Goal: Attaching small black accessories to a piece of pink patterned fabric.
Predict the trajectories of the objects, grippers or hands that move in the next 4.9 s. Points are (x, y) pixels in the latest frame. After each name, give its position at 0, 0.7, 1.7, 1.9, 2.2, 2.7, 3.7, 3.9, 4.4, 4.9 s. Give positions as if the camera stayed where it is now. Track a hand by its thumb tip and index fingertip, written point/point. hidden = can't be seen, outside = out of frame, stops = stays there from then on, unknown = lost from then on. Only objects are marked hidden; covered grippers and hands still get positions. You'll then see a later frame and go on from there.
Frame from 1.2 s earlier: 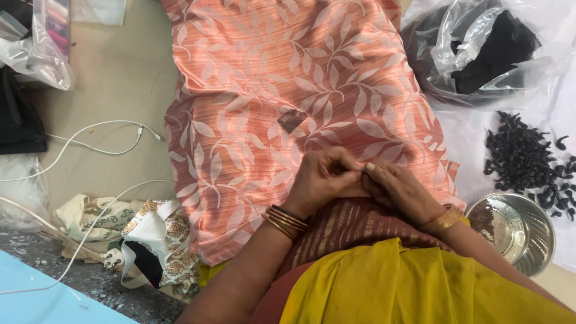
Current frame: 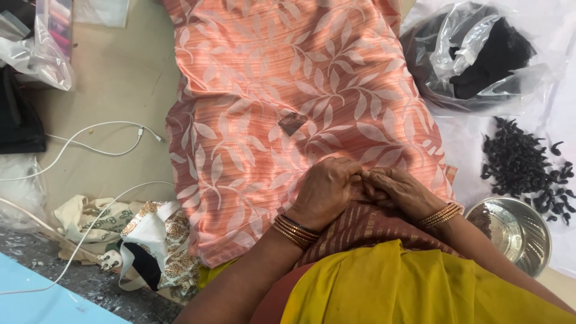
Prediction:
left hand: (355, 170)/(359, 177) (362, 179)/(366, 182) (364, 186)/(363, 182) (360, 179)/(360, 178) (353, 178)/(355, 181) (363, 184)/(363, 182) (352, 179)/(356, 186) (354, 182)/(355, 181) (348, 178)/(364, 169) (354, 176)/(358, 179)
right hand: (370, 176)/(369, 192) (378, 195)/(363, 163) (374, 177)/(356, 161) (367, 177)/(365, 149) (364, 196)/(359, 171) (366, 173)/(371, 196) (366, 198)/(367, 181) (360, 190)/(366, 185) (374, 170)/(384, 183) (367, 183)/(364, 156)

